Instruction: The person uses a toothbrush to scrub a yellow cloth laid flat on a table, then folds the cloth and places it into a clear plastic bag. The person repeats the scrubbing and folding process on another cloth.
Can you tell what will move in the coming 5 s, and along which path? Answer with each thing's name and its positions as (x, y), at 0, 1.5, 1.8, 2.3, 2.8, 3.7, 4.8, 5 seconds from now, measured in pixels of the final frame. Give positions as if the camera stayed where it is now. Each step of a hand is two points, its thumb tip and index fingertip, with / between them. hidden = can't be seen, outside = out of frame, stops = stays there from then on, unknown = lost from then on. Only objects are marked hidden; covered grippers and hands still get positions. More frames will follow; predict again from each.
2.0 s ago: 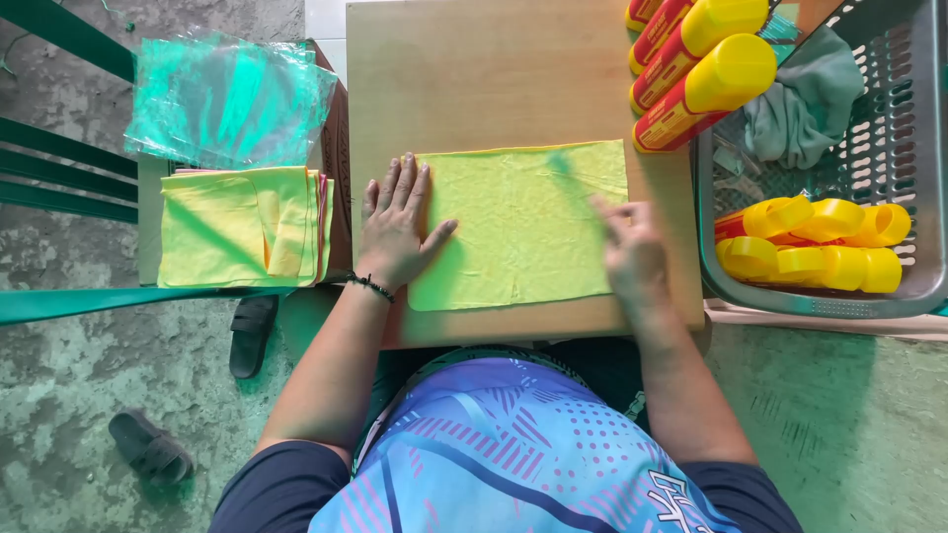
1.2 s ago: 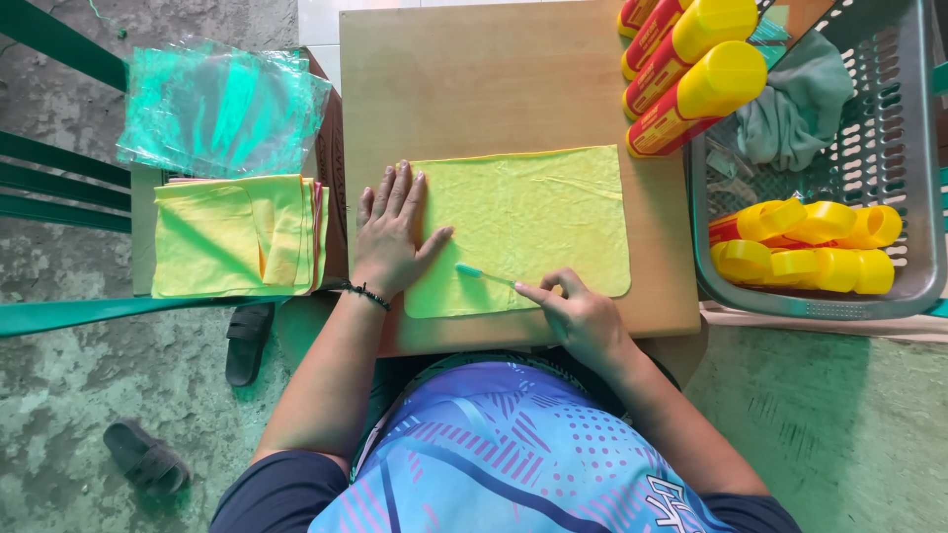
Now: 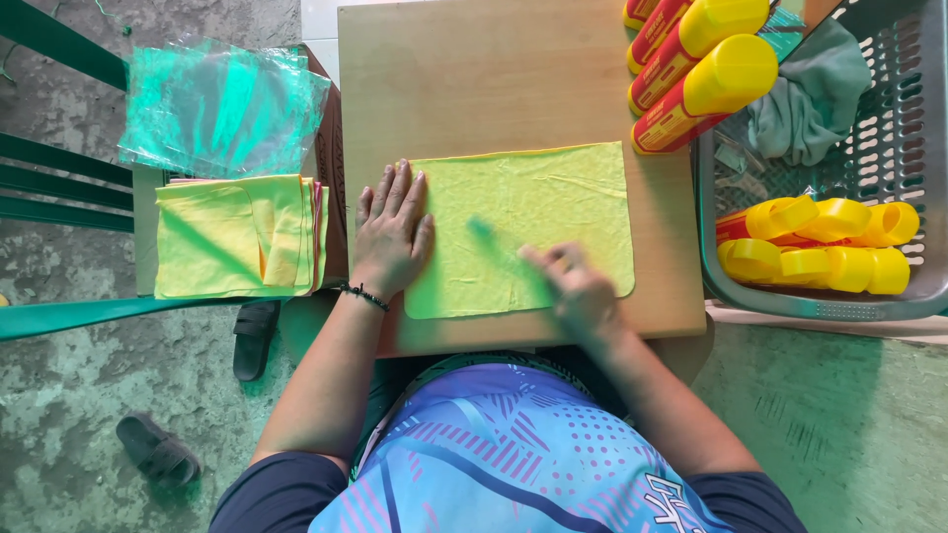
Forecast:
green toothbrush: (524, 255) (558, 266) (626, 243) (613, 279) (623, 237) (576, 189) (489, 199) (497, 187)
right hand: (554, 276)/(525, 251) (579, 294)/(557, 267) (641, 274)/(626, 245) (626, 314)/(613, 286) (636, 265)/(623, 240) (586, 206)/(582, 188) (502, 213)/(491, 194) (511, 209)/(501, 187)

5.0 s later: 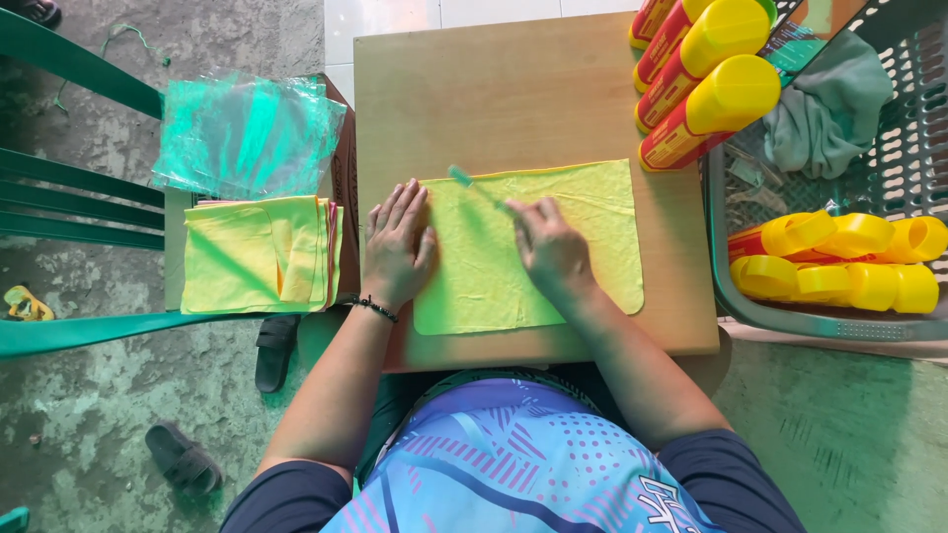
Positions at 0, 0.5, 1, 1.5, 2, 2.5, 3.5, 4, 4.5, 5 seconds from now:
green toothbrush: (504, 206) (601, 227) (517, 226) (489, 302) (484, 321) (509, 322) (563, 253) (569, 262) (572, 263) (576, 281)
right hand: (518, 228)/(507, 206) (614, 257)/(598, 224) (533, 251)/(518, 220) (502, 308)/(487, 302) (500, 323)/(485, 317) (523, 325)/(513, 320) (574, 267)/(563, 249) (582, 271)/(570, 257) (584, 276)/(571, 257) (591, 292)/(573, 278)

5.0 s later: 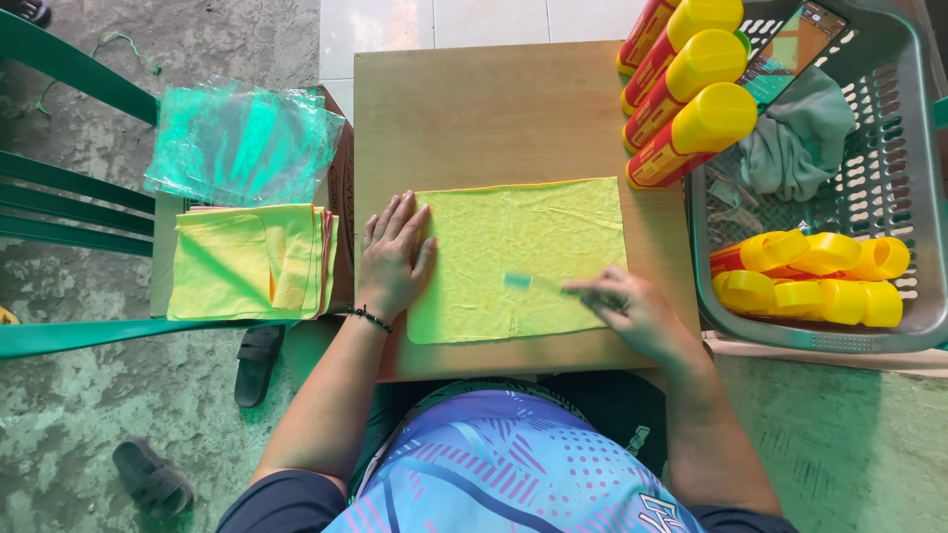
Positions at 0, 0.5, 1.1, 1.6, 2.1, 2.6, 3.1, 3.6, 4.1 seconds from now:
green toothbrush: (570, 292) (564, 282) (556, 307) (537, 301) (553, 248) (521, 244) (505, 230) (498, 234) (538, 237)
left hand: (434, 242)/(428, 208) (435, 242)/(430, 207) (436, 242)/(430, 206) (436, 243)/(430, 207) (433, 242)/(428, 208) (416, 239)/(421, 205) (410, 234)/(413, 202) (437, 249)/(419, 198) (444, 257)/(423, 204)
right hand: (584, 303)/(567, 289) (583, 310)/(557, 289) (575, 338)/(550, 316) (559, 334)/(533, 298) (569, 276)/(550, 244) (537, 273)/(519, 240) (522, 257)/(506, 225) (519, 259)/(495, 228) (555, 266)/(539, 231)

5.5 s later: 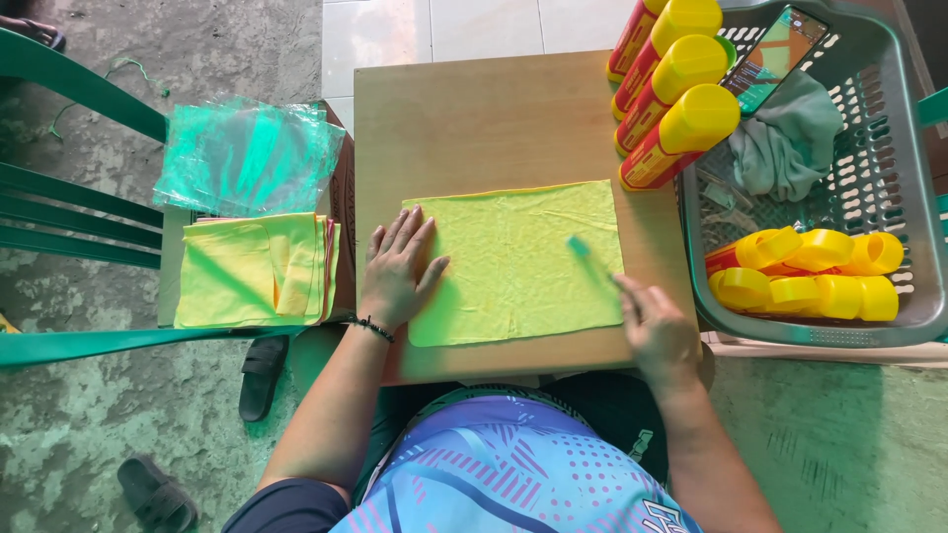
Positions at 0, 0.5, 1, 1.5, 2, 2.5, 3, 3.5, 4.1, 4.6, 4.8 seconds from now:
green toothbrush: (612, 278) (588, 314) (574, 335) (590, 349) (592, 327) (534, 250) (610, 250) (632, 282) (638, 312) (629, 335) (622, 342)
right hand: (621, 301)/(611, 279) (593, 334)/(585, 314) (584, 357)/(577, 337) (597, 367)/(591, 350) (602, 344)/(597, 334) (557, 280)/(530, 247) (614, 289)/(607, 245) (639, 314)/(634, 270) (642, 349)/(636, 303) (631, 373)/(627, 329) (623, 381)/(620, 339)

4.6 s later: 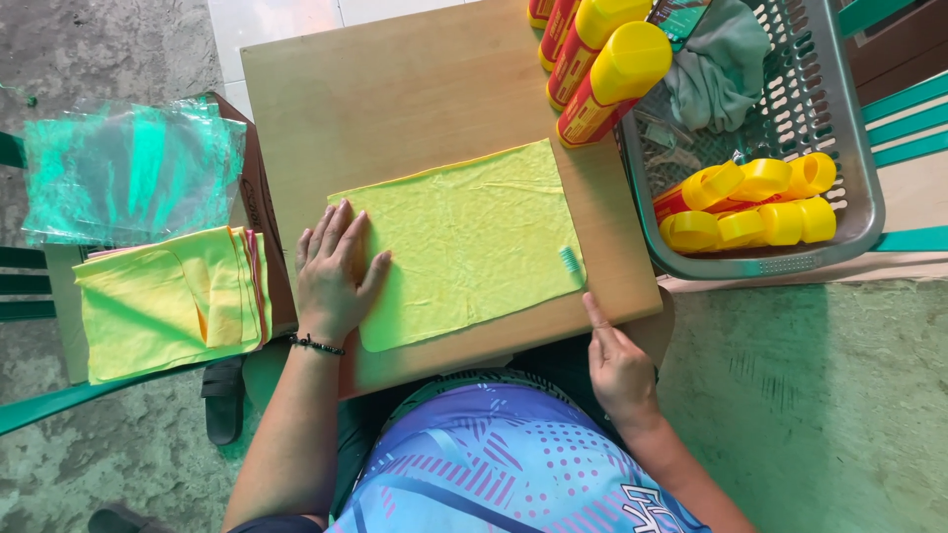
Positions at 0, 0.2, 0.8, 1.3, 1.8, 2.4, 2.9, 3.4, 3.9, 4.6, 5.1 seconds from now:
green toothbrush: (590, 302) (583, 310) (577, 294) (474, 361) (442, 319) (415, 229) (388, 230) (527, 200) (523, 231) (589, 246) (584, 271)
left hand: (390, 255)/(365, 215) (390, 255)/(365, 214) (392, 255)/(366, 216) (379, 251)/(362, 218) (348, 244)/(345, 214) (311, 240)/(296, 203) (317, 242)/(298, 199) (372, 241)/(330, 199) (379, 247)/(335, 201) (382, 246)/(342, 200) (383, 244)/(350, 202)
right hand: (597, 339)/(587, 297) (590, 350)/(581, 308) (585, 327)/(580, 291) (502, 378)/(474, 358) (467, 338)/(432, 314) (437, 256)/(407, 220) (411, 259)/(381, 228) (544, 236)/(518, 189) (542, 266)/(516, 227) (593, 284)/(584, 237) (597, 309)/(584, 267)

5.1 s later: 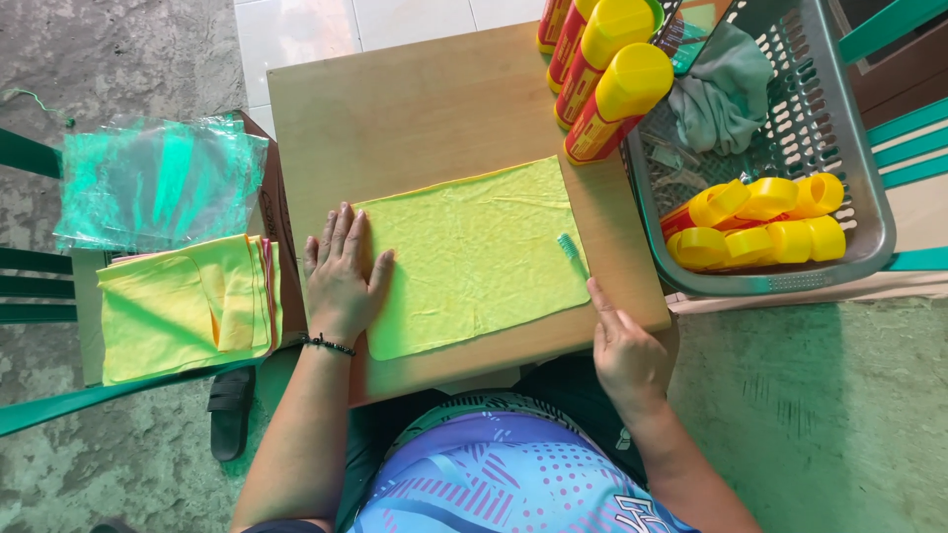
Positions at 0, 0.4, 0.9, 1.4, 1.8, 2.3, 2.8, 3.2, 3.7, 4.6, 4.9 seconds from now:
green toothbrush: (591, 284) (622, 289) (592, 315) (456, 287) (574, 241) (632, 246) (623, 250) stops
yellow cloth: (468, 258) (468, 258) (468, 258) (468, 258) (468, 258) (468, 258) (468, 258) (468, 258) (471, 260) (523, 248) (521, 248)
left hand: (394, 255)/(364, 214) (393, 256)/(363, 216) (395, 256)/(363, 216) (373, 252)/(362, 217) (371, 253)/(357, 216) (372, 252)/(357, 216) (372, 250)/(348, 213) (354, 219)/(346, 198) (344, 210)/(342, 213) (520, 171)/(520, 171) (530, 173)/(530, 171)
right hand: (604, 322)/(591, 281) (628, 328)/(622, 285) (611, 350)/(592, 313) (494, 313)/(456, 288) (588, 281)/(569, 238) (641, 274)/(640, 249) (616, 276)/(638, 239) (423, 357)/(417, 352) (386, 353)/(384, 357) (579, 298)/(570, 287) (579, 298)/(574, 291)

